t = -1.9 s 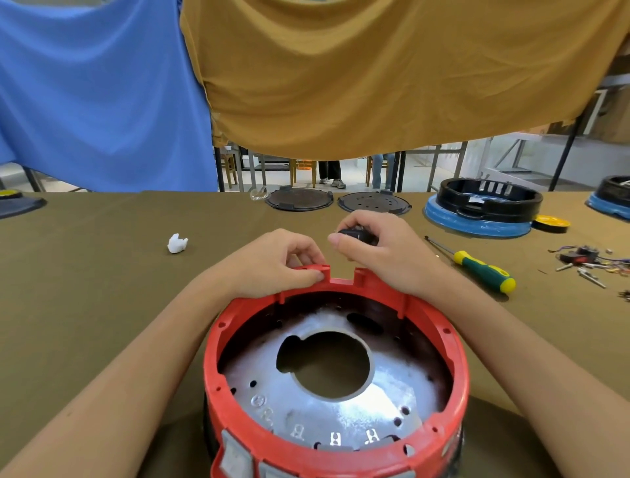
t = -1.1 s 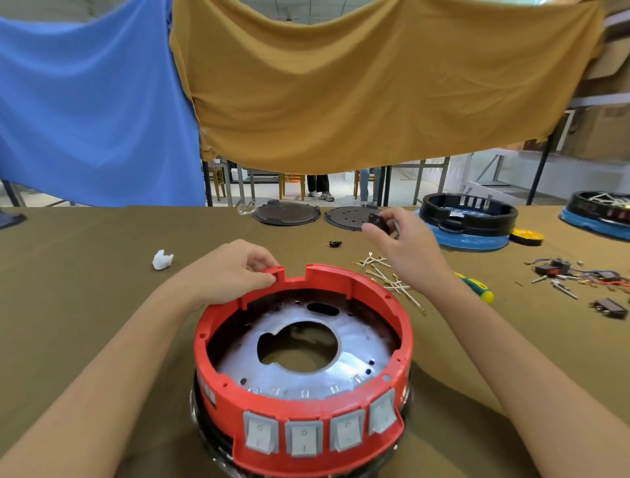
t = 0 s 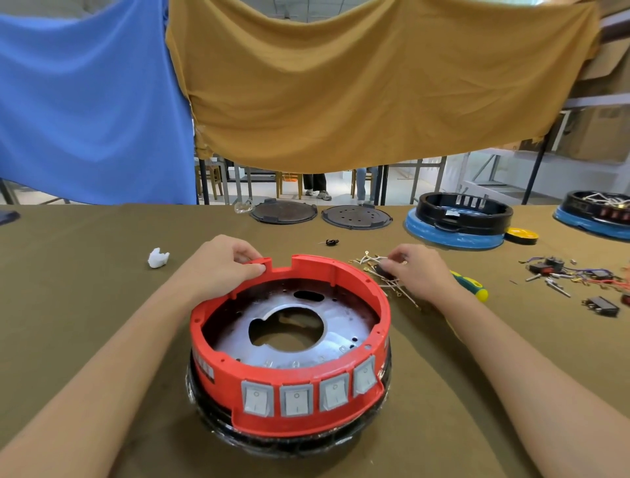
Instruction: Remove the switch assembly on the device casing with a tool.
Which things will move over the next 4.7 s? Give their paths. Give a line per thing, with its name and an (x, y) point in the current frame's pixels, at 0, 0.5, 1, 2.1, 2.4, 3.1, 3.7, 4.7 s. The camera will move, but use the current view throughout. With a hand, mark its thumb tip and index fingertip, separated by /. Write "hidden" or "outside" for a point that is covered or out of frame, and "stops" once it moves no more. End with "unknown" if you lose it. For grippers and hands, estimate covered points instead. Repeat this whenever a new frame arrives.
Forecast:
round red device casing: (290, 351) (288, 348) (279, 327) (289, 290) stops
gray metal pry tool: hidden hidden hidden hidden (371, 261) (352, 267) (319, 254) (320, 253)
gray rocker switch: (365, 375) (366, 367) (350, 340) (317, 312) (313, 309) (313, 310) (311, 313) (307, 314)
gray rocker switch: (334, 391) (337, 384) (326, 355) (291, 315) (288, 314) (287, 317) (283, 317) (280, 318)
left hand: (265, 264)/(268, 264) (251, 268)/(259, 270) (221, 267)/(226, 262) (313, 311)/(312, 296) (319, 314)/(311, 290) (320, 314)/(310, 288) (322, 316)/(308, 288) (325, 317)/(308, 288)
right hand: (379, 257)/(387, 255) (373, 237)/(369, 236) (413, 225)/(404, 215) (348, 251)/(342, 258) (372, 239)/(350, 261) (347, 256)/(340, 262) (302, 234)/(312, 257) (303, 234)/(312, 258)

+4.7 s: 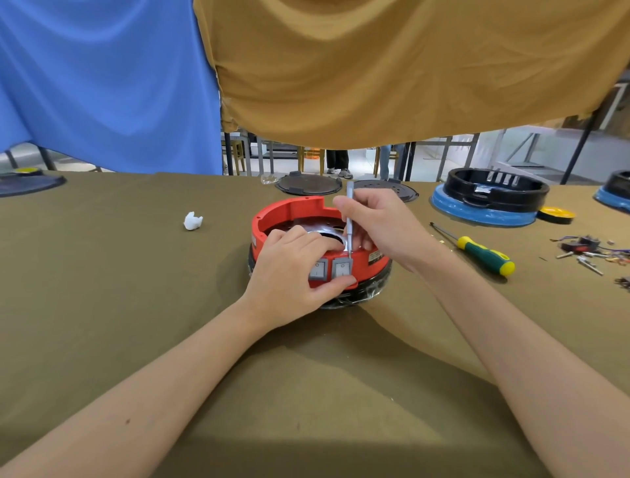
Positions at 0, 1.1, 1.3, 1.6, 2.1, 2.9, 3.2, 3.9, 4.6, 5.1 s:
gray metal pry tool: (349, 216) (353, 224) (351, 227) (352, 227) (344, 223) (335, 226) (323, 225) (324, 228) (355, 222) (355, 226)
left hand: (353, 276)/(337, 249) (351, 278)/(332, 249) (351, 276)/(326, 257) (352, 277)/(324, 259) (350, 276)/(323, 259) (349, 277)/(326, 257) (349, 273)/(326, 257) (350, 273)/(326, 260) (347, 276)/(327, 257) (323, 265)/(327, 256)
right hand: (335, 197)/(342, 221) (344, 208)/(343, 223) (342, 209)/(340, 226) (344, 204)/(340, 226) (337, 215)/(335, 220) (321, 216)/(325, 226) (306, 212)/(317, 224) (306, 214)/(318, 231) (347, 210)/(348, 220) (348, 220)/(342, 227)

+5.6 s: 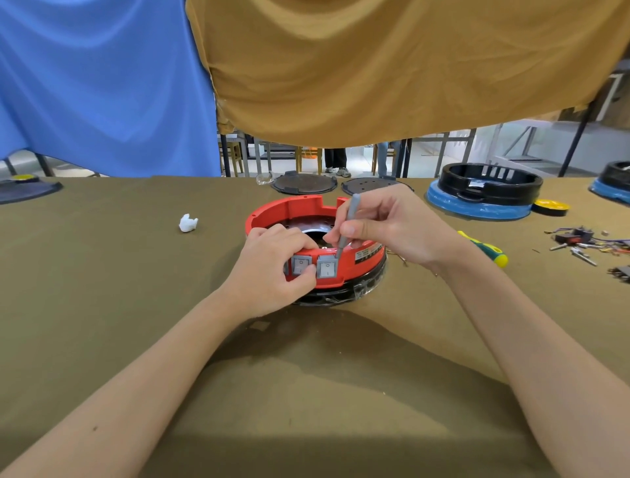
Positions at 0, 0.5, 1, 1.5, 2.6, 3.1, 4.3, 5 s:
gray metal pry tool: (346, 227) (345, 227) (333, 211) (315, 226) (310, 232) (352, 209) (350, 234) (349, 258)
gray rocker switch: (327, 267) (327, 267) (327, 267) (327, 267) (328, 266) (330, 265) (329, 269) (346, 324)
left hand: (316, 263)/(321, 253) (318, 262)/(321, 253) (322, 274)/(320, 255) (339, 274)/(328, 251) (338, 275)/(317, 261) (333, 280)/(321, 257) (320, 265)/(324, 254) (313, 270)/(325, 249)
right hand: (340, 227)/(336, 232) (336, 221)/(331, 229) (328, 208)/(323, 215) (303, 220)/(304, 230) (297, 221)/(300, 238) (345, 198)/(340, 209) (342, 224)/(338, 231) (332, 256)/(343, 267)

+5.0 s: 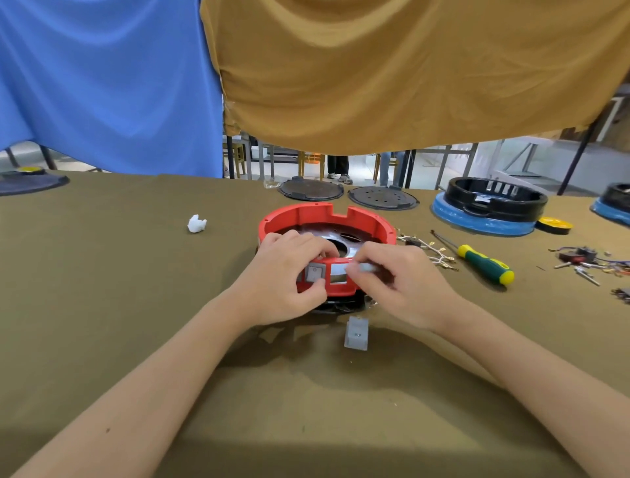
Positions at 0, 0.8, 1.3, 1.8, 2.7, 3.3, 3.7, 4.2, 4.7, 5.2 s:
round red device casing: (326, 257) (309, 252) (304, 256) (303, 257) (322, 260) stops
gray metal pry tool: (362, 268) (429, 247) (440, 256) (434, 262) (399, 250) (351, 223) (380, 228) (349, 221) (366, 227) (363, 227)
gray rocker switch: (357, 333) (411, 250) (422, 272) (414, 271) (414, 271) (414, 271) (414, 271) (414, 271) hidden hidden
gray rocker switch: (315, 273) (328, 268) (340, 268) (339, 268) (345, 275) stops
left hand: (326, 278)/(337, 257) (335, 276)/(326, 250) (339, 273)/(322, 258) (328, 274)/(322, 257) (342, 281)/(332, 259) (347, 283)/(333, 261) stops
right hand: (347, 265)/(355, 277) (405, 236)/(403, 252) (430, 256)/(430, 262) (431, 260)/(432, 261) (380, 247)/(376, 253) (335, 226)/(356, 233) (360, 222)/(366, 242) (333, 223)/(343, 234) (346, 217)/(355, 237) (343, 218)/(353, 237)

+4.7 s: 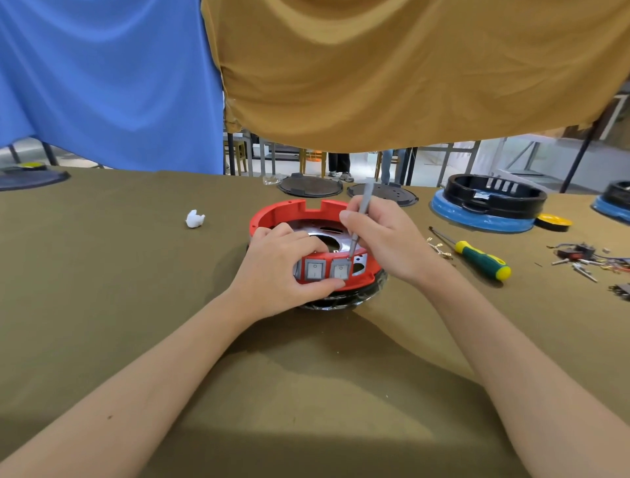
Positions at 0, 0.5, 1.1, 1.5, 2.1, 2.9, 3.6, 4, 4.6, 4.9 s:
gray metal pry tool: (360, 221) (357, 220) (352, 223) (354, 214) (324, 228) (326, 228) (361, 229) (358, 228) (356, 227) (363, 214)
right hand: (341, 211)/(349, 231) (337, 212)/(347, 231) (332, 214)/(343, 232) (334, 203)/(340, 224) (303, 225)/(321, 242) (305, 221)/(320, 242) (341, 224)/(355, 239) (335, 219)/(350, 240) (335, 216)/(345, 236) (344, 199)/(350, 225)

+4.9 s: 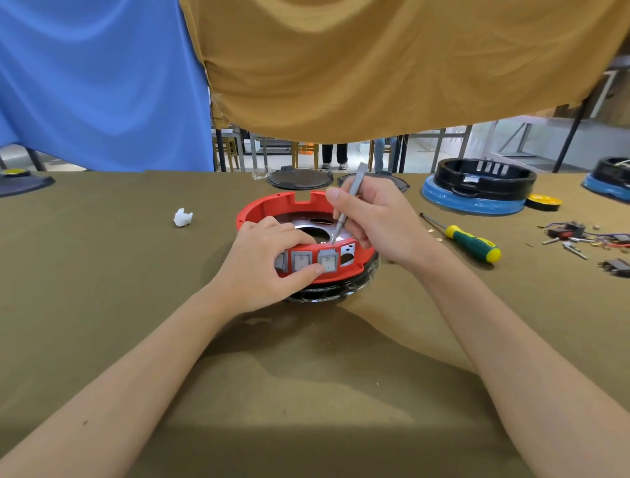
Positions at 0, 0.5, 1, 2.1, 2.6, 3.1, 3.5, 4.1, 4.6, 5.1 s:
gray metal pry tool: (348, 203) (319, 218) (314, 226) (311, 228) (357, 201) (349, 217) (347, 217) (326, 221) (311, 220) (322, 220)
right hand: (328, 189)/(336, 215) (296, 218)/(312, 237) (290, 220)/(314, 241) (288, 220)/(314, 244) (338, 192)/(343, 216) (330, 212)/(340, 232) (327, 206)/(336, 233) (305, 216)/(317, 236) (286, 213)/(312, 236) (297, 212)/(313, 236)

